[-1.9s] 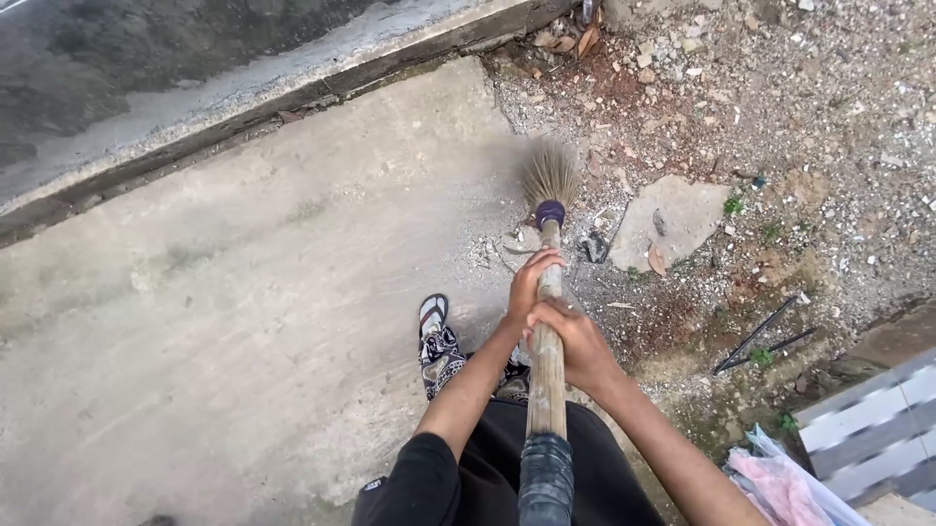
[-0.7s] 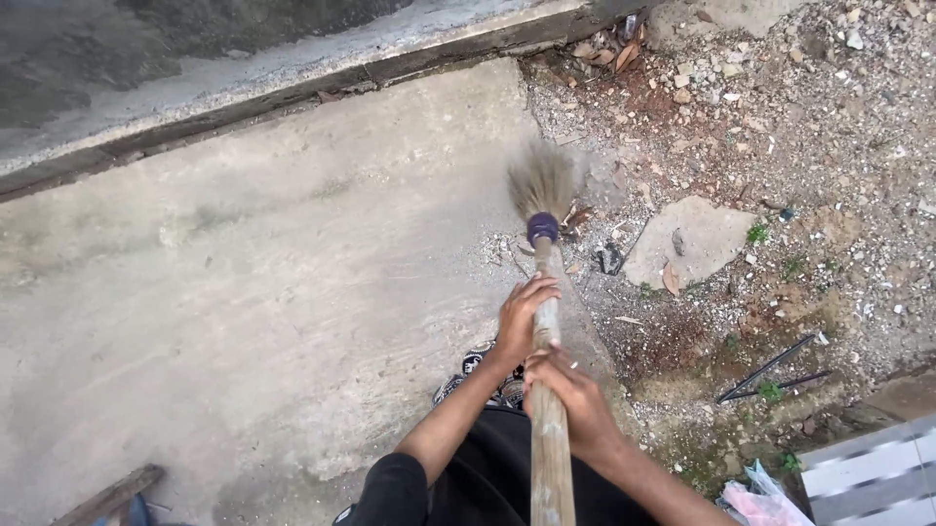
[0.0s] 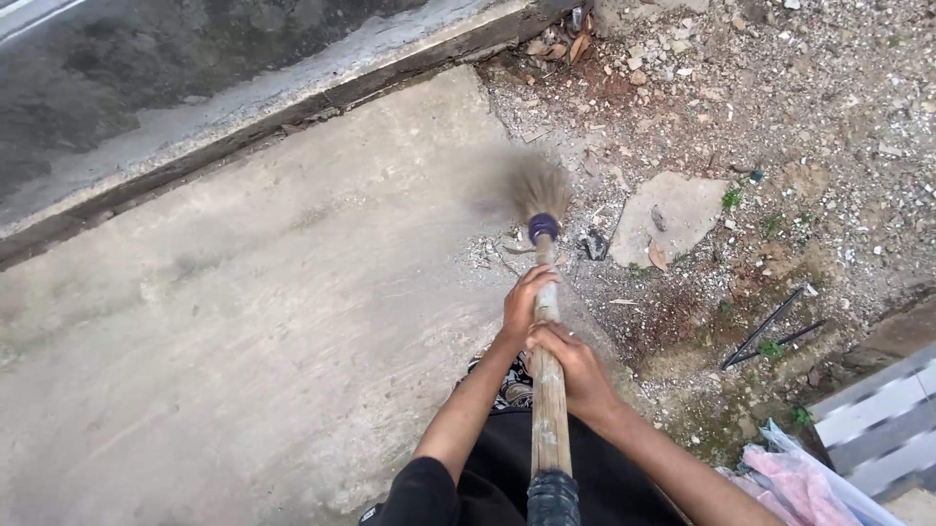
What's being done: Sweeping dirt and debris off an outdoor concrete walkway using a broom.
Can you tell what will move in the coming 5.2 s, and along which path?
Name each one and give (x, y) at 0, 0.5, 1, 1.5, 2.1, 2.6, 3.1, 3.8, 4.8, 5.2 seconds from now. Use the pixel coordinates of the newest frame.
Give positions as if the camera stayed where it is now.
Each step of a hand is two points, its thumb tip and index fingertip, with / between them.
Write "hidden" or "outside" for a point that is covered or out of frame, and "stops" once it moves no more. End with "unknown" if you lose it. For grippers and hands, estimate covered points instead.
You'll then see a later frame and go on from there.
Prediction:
long-handled broom with purple collar: (547, 314) (416, 379) (413, 426) (435, 513) outside (623, 493) outside outside outside outside
left hand: (549, 296)/(560, 284) (425, 355)/(431, 348) (439, 412)/(424, 389) (460, 457)/(467, 453) (450, 490)/(444, 475) (617, 448)/(621, 442) (574, 507)/(581, 495) (634, 513)/(643, 507) outside outside
right hand: (530, 369)/(535, 357) (410, 466)/(416, 467) (409, 500)/(410, 490) outside outside outside outside outside outside outside

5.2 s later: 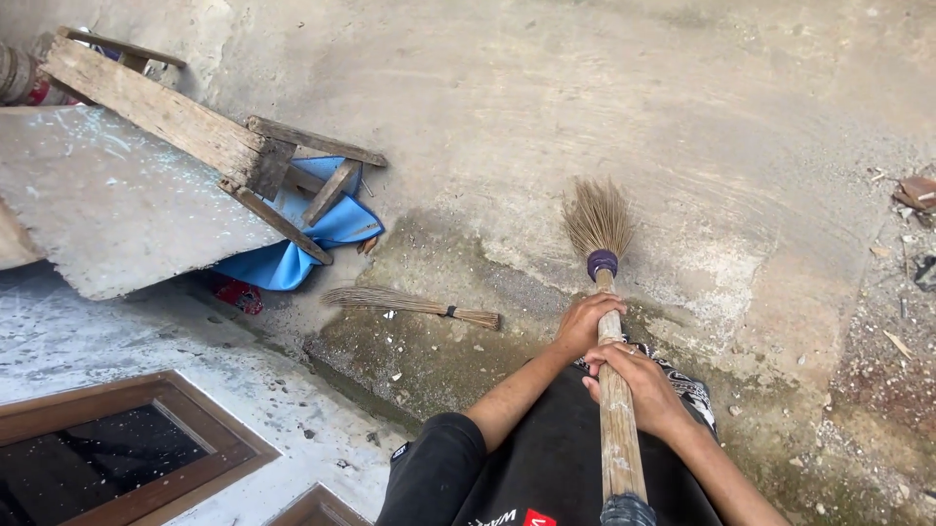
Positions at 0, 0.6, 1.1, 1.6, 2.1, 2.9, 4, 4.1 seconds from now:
long-handled broom with purple collar: (610, 329) (772, 455) outside outside (402, 416) (348, 409) (227, 332) (242, 318)
orange-brown dry leaf: (367, 245) (367, 245) (367, 245) (367, 245) (367, 245) (367, 245) (209, 260) (684, 250)
left hand: (622, 327)/(627, 312) (754, 433)/(767, 431) outside (727, 481)/(720, 467) (421, 389)/(419, 385) (392, 374)/(390, 367) (293, 326)/(283, 315) (298, 311)/(289, 302)
right hand: (585, 380)/(587, 362) outside/(777, 520) outside outside (383, 481)/(387, 483) (291, 494)/(296, 497) (152, 379)/(148, 389) (177, 362)/(180, 360)

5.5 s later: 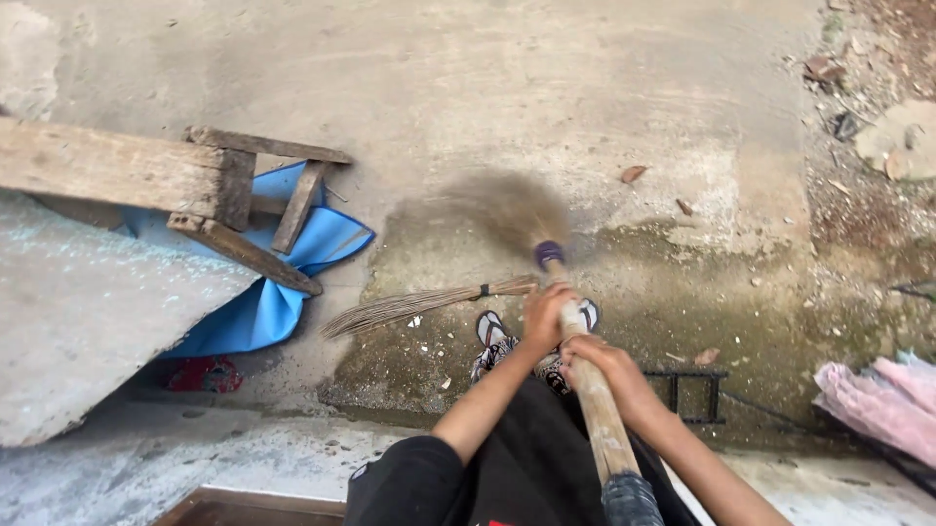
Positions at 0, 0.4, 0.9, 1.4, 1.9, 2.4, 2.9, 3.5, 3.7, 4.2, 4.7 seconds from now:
long-handled broom with purple collar: (572, 321) (645, 333) (663, 344) (908, 344) (742, 326) outside (759, 311) (890, 254) (749, 212) (791, 239) (806, 182)
left hand: (574, 317)/(580, 303) (650, 326)/(655, 309) (642, 342)/(650, 332) (874, 348)/(878, 332) (693, 325)/(707, 314) (906, 332)/(933, 323) (700, 309)/(719, 298) (840, 266)/(850, 252) (711, 218)/(721, 209) (756, 256)/(777, 239) (746, 200)/(770, 181)
right hand: (565, 375)/(563, 367) (627, 398)/(639, 402) (706, 398)/(705, 397) outside (815, 368)/(808, 364) outside (849, 356)/(853, 360) outside (822, 291)/(823, 285) (811, 280)/(808, 269) (873, 234)/(878, 229)

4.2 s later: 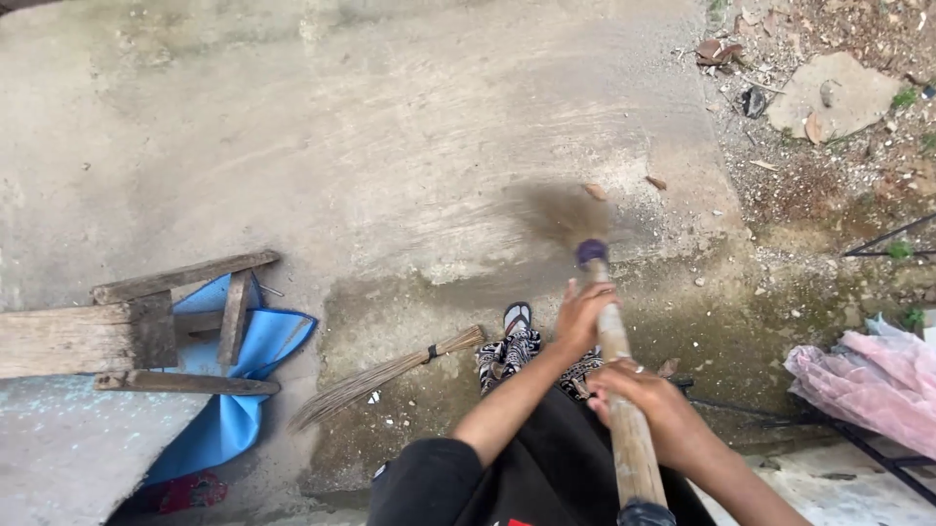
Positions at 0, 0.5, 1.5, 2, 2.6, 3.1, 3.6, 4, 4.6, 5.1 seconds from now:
long-handled broom with purple collar: (610, 326) (586, 288) (842, 310) outside outside outside (832, 304) (911, 274) outside outside
left hand: (611, 324)/(624, 306) (574, 284)/(584, 266) (798, 302)/(806, 288) (910, 325)/(926, 312) (871, 350)/(883, 342) outside (765, 294)/(774, 281) (852, 289)/(863, 263) (877, 208)/(898, 182) outside
right hand: (593, 402)/(588, 390) (600, 380)/(604, 374) (919, 402)/(928, 392) outside outside outside outside outside outside outside

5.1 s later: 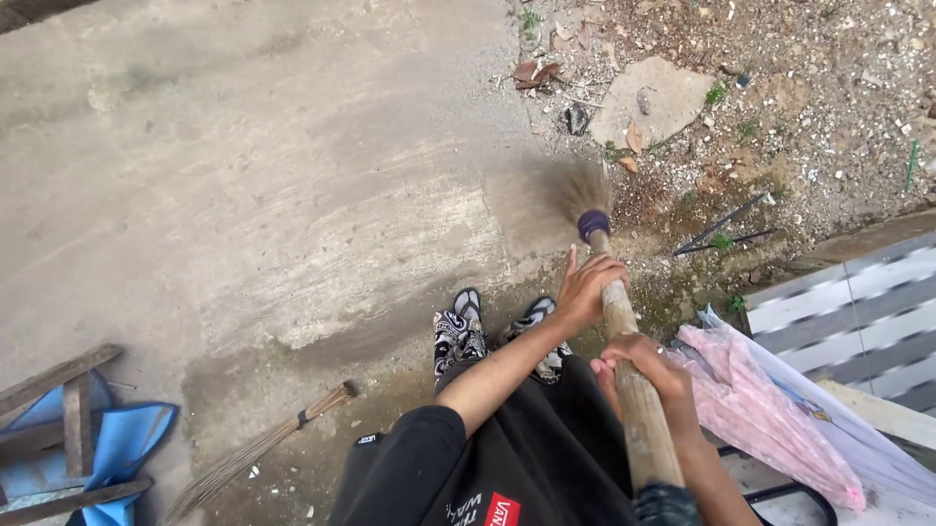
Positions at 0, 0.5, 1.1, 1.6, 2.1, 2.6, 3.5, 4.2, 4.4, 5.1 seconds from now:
long-handled broom with purple collar: (616, 302) (560, 220) (542, 242) (642, 203) (570, 158) (369, 115) (403, 40) (440, 44) (401, 78) (599, 137)
left hand: (621, 303)/(631, 284) (562, 220)/(559, 202) (532, 222)/(515, 204) (633, 208)/(639, 184) (585, 157)/(574, 138) (382, 133)/(380, 117) (415, 68)/(419, 51) (468, 84)/(468, 69) (420, 110)/(419, 95) (599, 148)/(605, 141)
right hand: (596, 363)/(603, 360) (598, 292)/(605, 283) (581, 307)/(565, 289) (659, 258)/(650, 251) (574, 229)/(578, 224) (370, 133)/(367, 127) (389, 60)/(378, 25) (407, 71)/(409, 35) (396, 107)/(380, 70) (601, 183)/(595, 149)

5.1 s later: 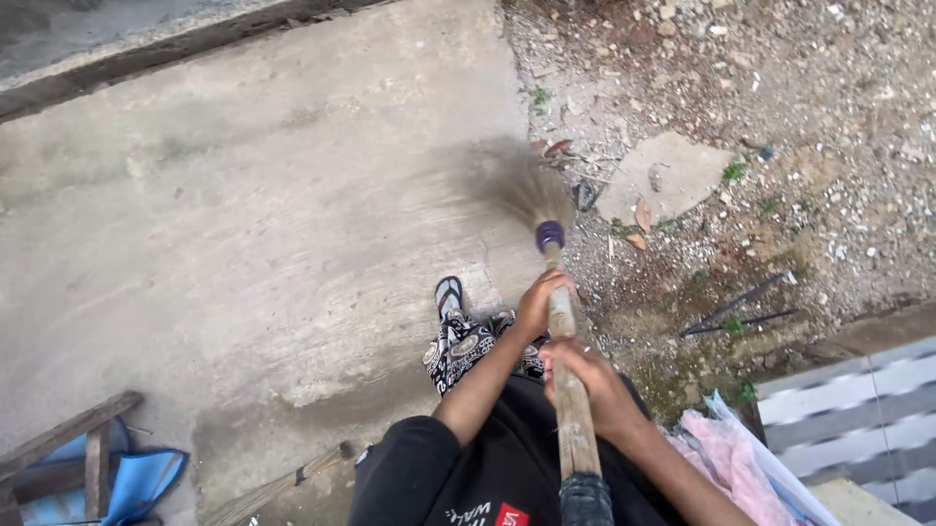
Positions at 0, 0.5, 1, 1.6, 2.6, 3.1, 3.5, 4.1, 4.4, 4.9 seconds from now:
long-handled broom with purple collar: (562, 310) (598, 336) (663, 345) (510, 407) outside (470, 519) outside (604, 515) (603, 510) (380, 303)
left hand: (572, 297)/(577, 294) (597, 324)/(600, 309) (658, 335)/(667, 321) (510, 378)/(513, 364) (562, 482)/(566, 474) (470, 472)/(468, 466) (617, 475)/(626, 474) (583, 457)/(589, 447) (600, 453)/(599, 439) (390, 289)/(387, 266)
right hand: (548, 385)/(541, 355) (632, 447)/(629, 444) (672, 429)/(663, 404) outside outside outside outside outside outside (396, 369)/(378, 372)

